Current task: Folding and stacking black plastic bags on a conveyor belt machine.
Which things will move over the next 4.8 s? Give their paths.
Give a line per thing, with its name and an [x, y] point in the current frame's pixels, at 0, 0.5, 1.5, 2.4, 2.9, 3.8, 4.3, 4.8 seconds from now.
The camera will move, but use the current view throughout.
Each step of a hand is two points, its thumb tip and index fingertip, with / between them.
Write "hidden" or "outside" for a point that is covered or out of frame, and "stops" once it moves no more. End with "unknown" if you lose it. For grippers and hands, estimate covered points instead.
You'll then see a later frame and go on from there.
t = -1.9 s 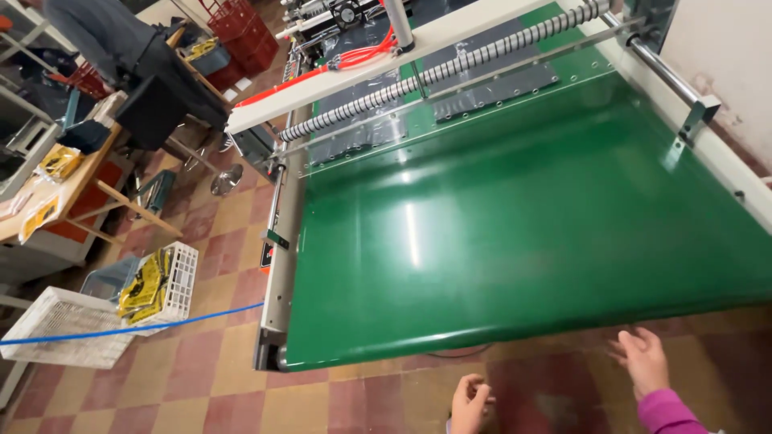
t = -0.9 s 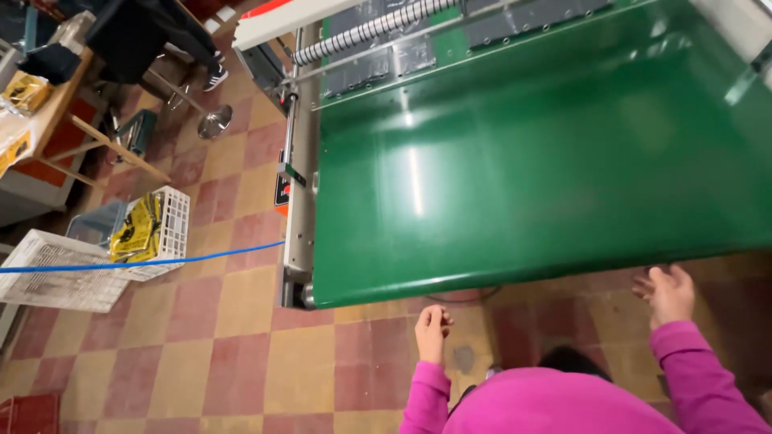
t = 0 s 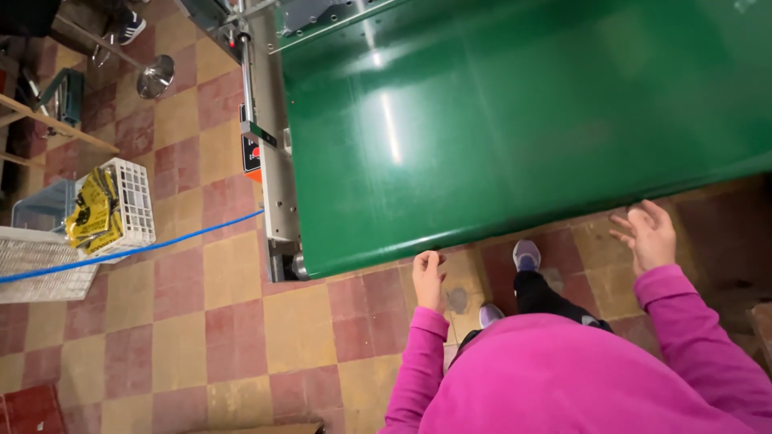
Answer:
left hand: [434, 253]/[434, 254] [432, 254]/[431, 254] [430, 254]/[430, 253] [423, 252]/[431, 276] [423, 261]/[430, 288] [420, 250]/[431, 257] stops
right hand: [635, 210]/[644, 199] [628, 211]/[641, 198] [630, 207]/[643, 196] [618, 170]/[621, 198] [617, 181]/[623, 208] [654, 194]/[642, 197] [648, 194]/[641, 194] [652, 202]/[639, 200]

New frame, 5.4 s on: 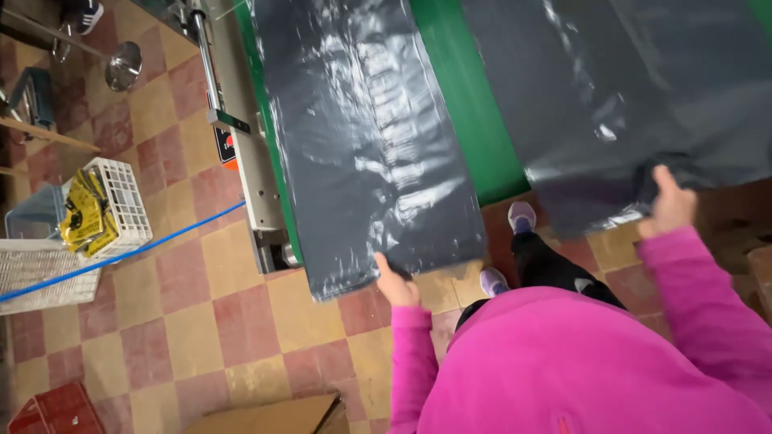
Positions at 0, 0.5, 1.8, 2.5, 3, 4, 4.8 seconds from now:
narrow black plastic bag stack: [362, 139] [375, 25] [320, 45] [369, 69] [358, 105] [376, 138] [432, 124]
wide black plastic bag stack: [627, 102] hidden [595, 101] stops
left hand: [375, 259]/[388, 248] [342, 157]/[348, 147] [374, 121]/[350, 99] [342, 78]/[373, 85] [309, 153]/[317, 151] [358, 245]/[361, 231] [382, 144]/[369, 145]

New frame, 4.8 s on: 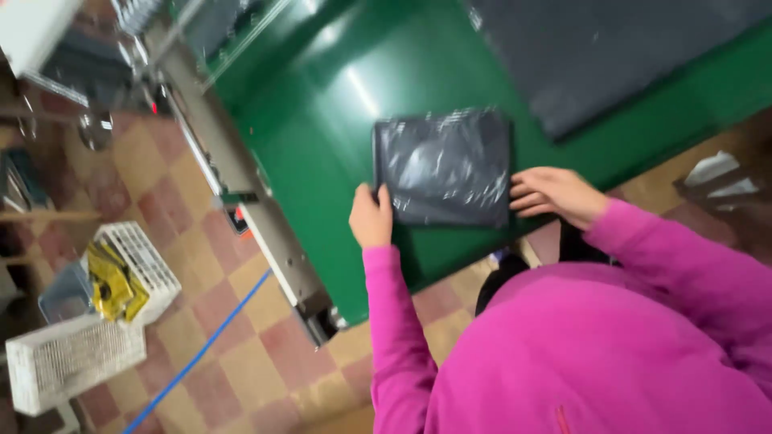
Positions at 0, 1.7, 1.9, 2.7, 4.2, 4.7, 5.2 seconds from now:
narrow black plastic bag stack: [443, 169] [425, 150] [425, 150] [425, 150] hidden hidden hidden
wide black plastic bag stack: [603, 48] outside [585, 1] [614, 7] [472, 119] [427, 134] [415, 201]
left hand: [386, 181]/[372, 185] outside outside [555, 123]/[558, 93] [403, 136]/[389, 143] [398, 138]/[356, 131] [384, 186]/[371, 184]

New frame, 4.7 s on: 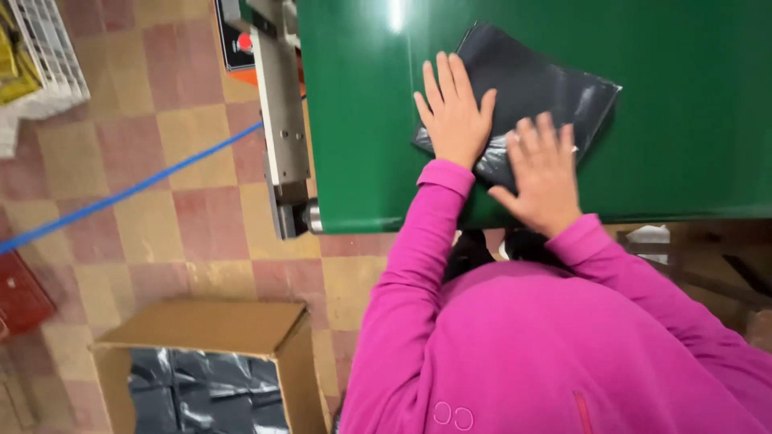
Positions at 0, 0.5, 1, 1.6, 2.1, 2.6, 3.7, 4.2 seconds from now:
wide black plastic bag stack: [525, 106] [479, 178] [704, 332] [710, 329] hidden hidden hidden hidden
narrow black plastic bag stack: hidden hidden hidden hidden hidden outside [365, 80] outside
wide black plastic bag stack: hidden hidden hidden hidden hidden outside hidden [673, 33]
left hand: [487, 92]/[448, 58] [455, 145]/[439, 135] [761, 373]/outside [672, 343]/[699, 327] [505, 233]/[508, 224] [373, 207]/[383, 204] [303, 269]/[306, 234] outside
right hand: [492, 190]/[514, 133] [484, 202]/[510, 132] [716, 372]/[725, 366] [719, 359]/[716, 350] outside [709, 168]/[674, 151] unknown

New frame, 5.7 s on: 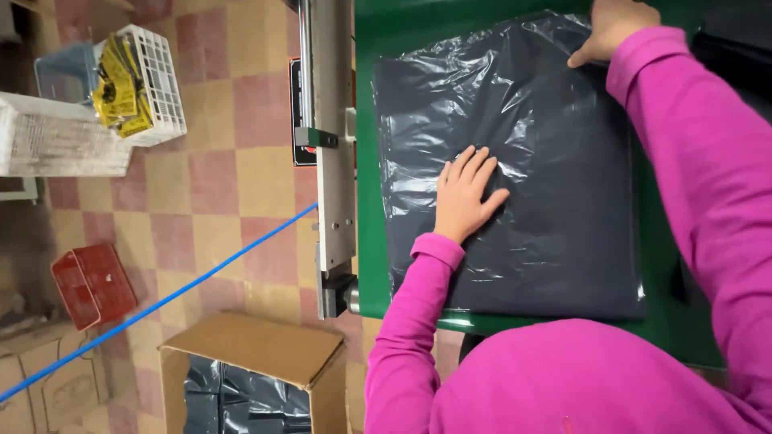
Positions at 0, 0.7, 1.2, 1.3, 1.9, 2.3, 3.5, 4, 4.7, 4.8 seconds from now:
narrow black plastic bag stack: [507, 175] [534, 263] [540, 268] [524, 261] [538, 307] [561, 279] [530, 265] stops
wide black plastic bag stack: [736, 60] [736, 60] [736, 60] [736, 60] [736, 60] [736, 60] outside [769, 143] outside outside
left hand: [505, 192]/[491, 157] [370, 189]/[415, 186] [517, 248]/[506, 212] [481, 257]/[453, 212] [457, 346]/[457, 341] [482, 245]/[462, 243] [665, 74]/[684, 44] outside [585, 99]/[630, 113] [605, 109]/[628, 118]
right hand: [571, 63]/[599, 9] [623, 308]/[621, 311] [514, 262]/[540, 223] [554, 256]/[585, 220] [491, 363]/[482, 337] [597, 317]/[565, 300] outside outside outside outside

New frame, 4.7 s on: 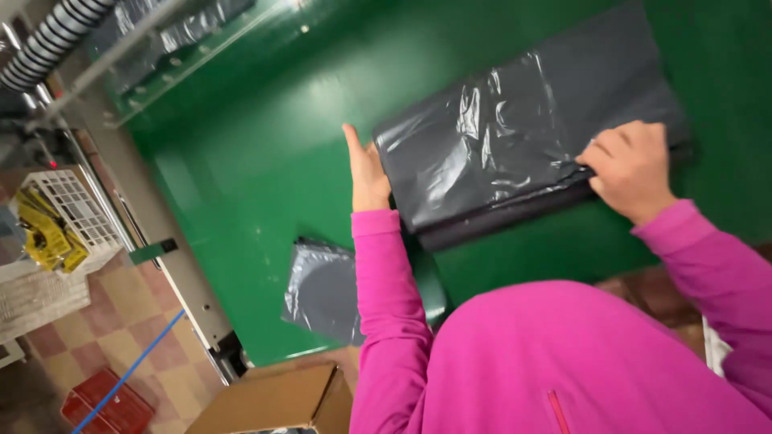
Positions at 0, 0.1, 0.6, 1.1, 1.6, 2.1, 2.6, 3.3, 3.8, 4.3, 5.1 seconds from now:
wide black plastic bag stack: [525, 133] [519, 135] [549, 141] [576, 138] [583, 242] [399, 264] [383, 284] [482, 426] hidden hidden hidden
left hand: [346, 128]/[395, 120] [356, 135]/[392, 127] [484, 244]/[483, 236] [509, 116]/[502, 126] [462, 312]/[457, 296] [332, 269]/[319, 263] [348, 277]/[307, 260] outside [478, 426]/[477, 409] [277, 379]/[280, 373] [314, 374]/[328, 382]
right hand: [588, 158]/[589, 159] [587, 170]/[585, 171] [519, 246]/[503, 211] [622, 187]/[598, 186] [600, 234]/[591, 214] [421, 304]/[438, 281] [370, 357]/[364, 318] [524, 415]/[531, 403] unknown

